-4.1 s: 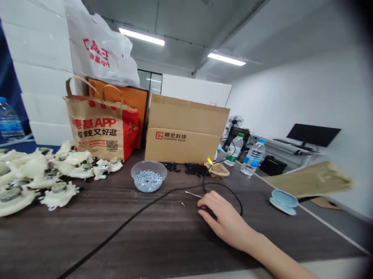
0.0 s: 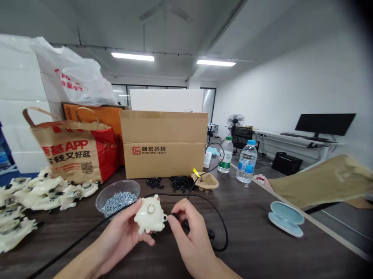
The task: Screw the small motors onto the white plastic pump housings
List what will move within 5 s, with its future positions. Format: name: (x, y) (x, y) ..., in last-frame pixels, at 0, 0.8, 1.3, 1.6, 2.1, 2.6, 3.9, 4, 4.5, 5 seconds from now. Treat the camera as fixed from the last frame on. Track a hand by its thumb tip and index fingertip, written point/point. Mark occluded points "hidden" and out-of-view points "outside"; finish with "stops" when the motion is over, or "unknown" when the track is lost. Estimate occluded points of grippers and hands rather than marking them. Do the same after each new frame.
white plastic pump housing with motor: (150, 215) (147, 229) (145, 238) (150, 231) (147, 241) (150, 239) (149, 253) (149, 254) (138, 224) (140, 225)
small black plastic clip: (174, 216) (160, 215) (169, 223) (174, 228) (174, 229) (177, 226) (169, 237) (166, 240) (152, 210) (154, 210)
left hand: (146, 199)/(159, 201) (153, 215)/(157, 214) (152, 210)/(154, 229) (151, 220)/(158, 221) (149, 215)/(157, 224) (159, 247)/(160, 224) unknown
right hand: (172, 214)/(172, 218) (159, 231)/(161, 231) (177, 232)/(172, 234) (174, 225)/(174, 229) (171, 232)/(173, 225) (173, 227)/(173, 224) (171, 236)/(175, 241) (170, 235)/(176, 241) (167, 231)/(164, 229) (168, 229)/(166, 235)

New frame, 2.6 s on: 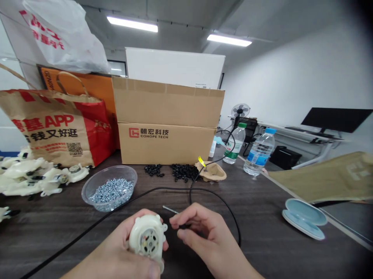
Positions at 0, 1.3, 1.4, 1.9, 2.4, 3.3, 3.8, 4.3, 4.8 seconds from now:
white plastic pump housing with motor: (148, 242) (146, 262) (146, 263) (133, 222) (135, 224) (138, 232) (144, 251) (147, 255) (149, 253)
small black plastic clip: (183, 226) (173, 241) (169, 246) (152, 204) (154, 205) (158, 213) (167, 228) (168, 233) (168, 225)
small silver screw: (154, 227) (154, 227) (154, 227) (154, 227) hidden hidden (170, 239) (169, 241) (167, 236)
right hand: (177, 227)/(178, 223) (175, 240)/(181, 249) (175, 239)/(182, 248) (169, 226)/(165, 225) (169, 223)/(167, 230) (169, 239)/(163, 248) (172, 237)/(169, 245) (169, 237)/(167, 247) (169, 237)/(167, 223)

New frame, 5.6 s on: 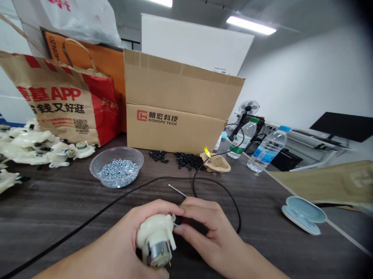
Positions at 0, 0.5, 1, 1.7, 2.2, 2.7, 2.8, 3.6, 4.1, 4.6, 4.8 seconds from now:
white plastic pump housing with motor: (157, 240) (154, 219) (149, 208) (153, 231) (153, 231) (151, 228) (151, 228) (155, 233) (155, 241) (155, 244) (156, 246)
small black plastic clip: (178, 219) (169, 210) (171, 213) (174, 218) (172, 218) (174, 215) (174, 215) (176, 215) (177, 219) stops
left hand: outside/(180, 215) (172, 249)/(175, 213) (166, 233)/(167, 198) (162, 275)/(175, 215) (162, 278)/(175, 217) (160, 275)/(170, 206) (160, 275)/(170, 206) (163, 273)/(174, 207) (156, 278)/(168, 197) (162, 278)/(177, 202) (164, 278)/(179, 204)
right hand: (175, 225)/(171, 231) (175, 211)/(168, 215) (184, 212)/(188, 221) (172, 223)/(172, 218) (172, 222)/(176, 212) (182, 217)/(180, 217) (181, 219)/(181, 221) (171, 225)/(180, 217) (173, 231)/(166, 222) (172, 232)/(166, 227) (173, 232)/(168, 232)

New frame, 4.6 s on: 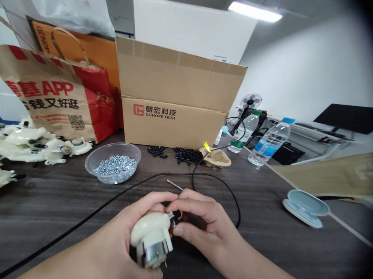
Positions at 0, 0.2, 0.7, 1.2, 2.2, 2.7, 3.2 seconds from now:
white plastic pump housing with motor: (152, 239) (152, 242) (150, 240) (147, 225) (136, 197) stops
black-handled screwdriver: (191, 196) (191, 196) (191, 196) (192, 195) (201, 201) (198, 200) (193, 199)
small black plastic clip: (177, 214) (177, 214) (174, 219) (169, 208) (153, 177) stops
small silver screw: (175, 222) (175, 223) (174, 223) (171, 212) (155, 180) stops
left hand: (158, 274)/(174, 197) (161, 274)/(176, 200) (157, 277)/(177, 213) (152, 259)/(171, 205) (159, 214)/(152, 173) (159, 215)/(153, 174) (152, 206)/(153, 172)
right hand: (168, 228)/(162, 222) (169, 228)/(164, 228) (168, 228)/(173, 204) (195, 191)/(202, 199) (213, 214)/(209, 198) (210, 212)/(206, 196) (205, 209)/(197, 202)

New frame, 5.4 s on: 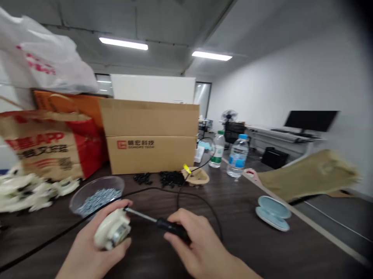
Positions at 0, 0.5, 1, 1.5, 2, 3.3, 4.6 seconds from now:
black-handled screwdriver: (160, 222) (159, 222) (159, 225) (160, 229) (156, 228) (157, 229) (154, 233)
left hand: (129, 234)/(125, 207) (125, 237)/(126, 205) (123, 242)/(128, 206) (125, 242)/(129, 206) (125, 240)/(127, 207) (126, 239)/(127, 207) (125, 244)/(128, 207)
right hand: (170, 238)/(165, 231) (165, 232)/(162, 232) (166, 227)/(167, 243) (163, 231)/(164, 242) (162, 236)/(161, 232) (159, 236)/(162, 238) (163, 244)/(154, 230)

